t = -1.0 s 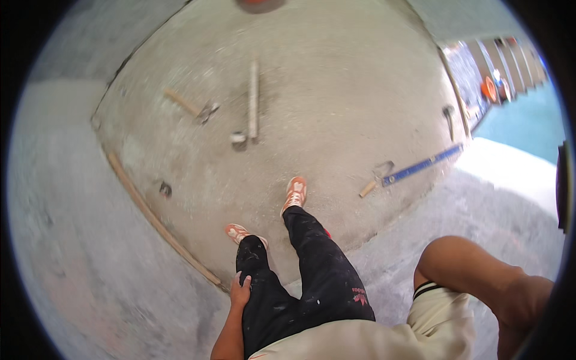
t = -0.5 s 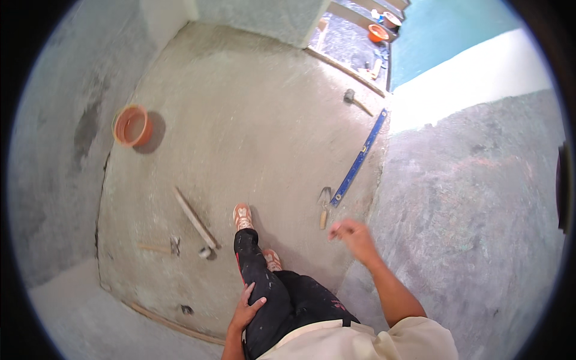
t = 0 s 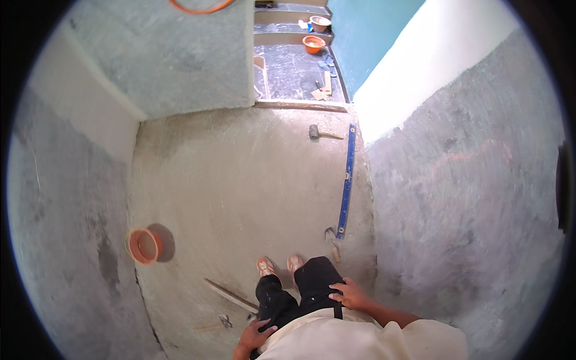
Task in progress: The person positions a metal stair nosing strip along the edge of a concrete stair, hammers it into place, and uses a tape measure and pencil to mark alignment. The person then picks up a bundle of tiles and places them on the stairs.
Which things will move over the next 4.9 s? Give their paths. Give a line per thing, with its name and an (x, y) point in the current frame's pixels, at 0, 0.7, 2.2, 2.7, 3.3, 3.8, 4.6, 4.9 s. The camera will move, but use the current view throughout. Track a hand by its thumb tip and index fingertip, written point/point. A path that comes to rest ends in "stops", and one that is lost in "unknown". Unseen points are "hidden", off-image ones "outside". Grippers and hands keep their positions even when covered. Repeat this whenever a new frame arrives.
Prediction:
wooden board wound with white string: (319, 94) (319, 94) (322, 90) (334, 72) (344, 66) (347, 65) (344, 73) (348, 72)
left hand: (275, 329)/(268, 321) (309, 167)/(299, 175) (319, 92)/(316, 91) (328, 72)/(325, 73) (335, 68)/(333, 69) (339, 68)/(337, 68) (340, 67)/(337, 67) (340, 76)/(340, 76)
right hand: (331, 297)/(331, 287) (350, 187)/(350, 198) (320, 136)/(319, 138) (344, 88)/(345, 89) (357, 72)/(357, 73) (359, 69)/(360, 69) (369, 88)/(369, 90) (370, 74)/(369, 75)

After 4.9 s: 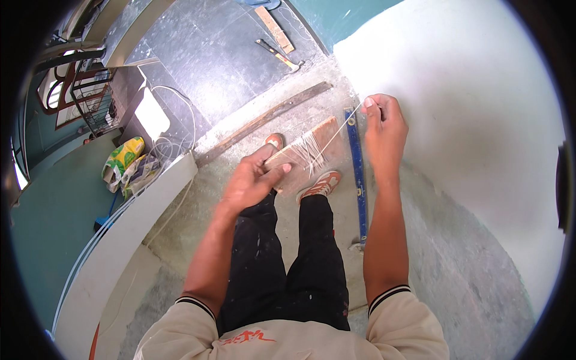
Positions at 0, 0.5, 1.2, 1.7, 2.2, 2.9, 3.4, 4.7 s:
wooden board wound with white string: (302, 155) (284, 133) (299, 152) (226, 159) (160, 166) (64, 94) hidden outside
left hand: (286, 167)/(285, 160) (272, 147)/(270, 146) (274, 165)/(269, 162) (207, 159)/(204, 154) (131, 152)/(137, 147) (41, 105)/(49, 98) unknown
right hand: (369, 103)/(367, 104) (303, 200)/(302, 199) (372, 123)/(377, 120) (412, 176)/(414, 182) (453, 245)/(452, 249) (411, 199)/(412, 206) (330, 20)/(336, 31) outside

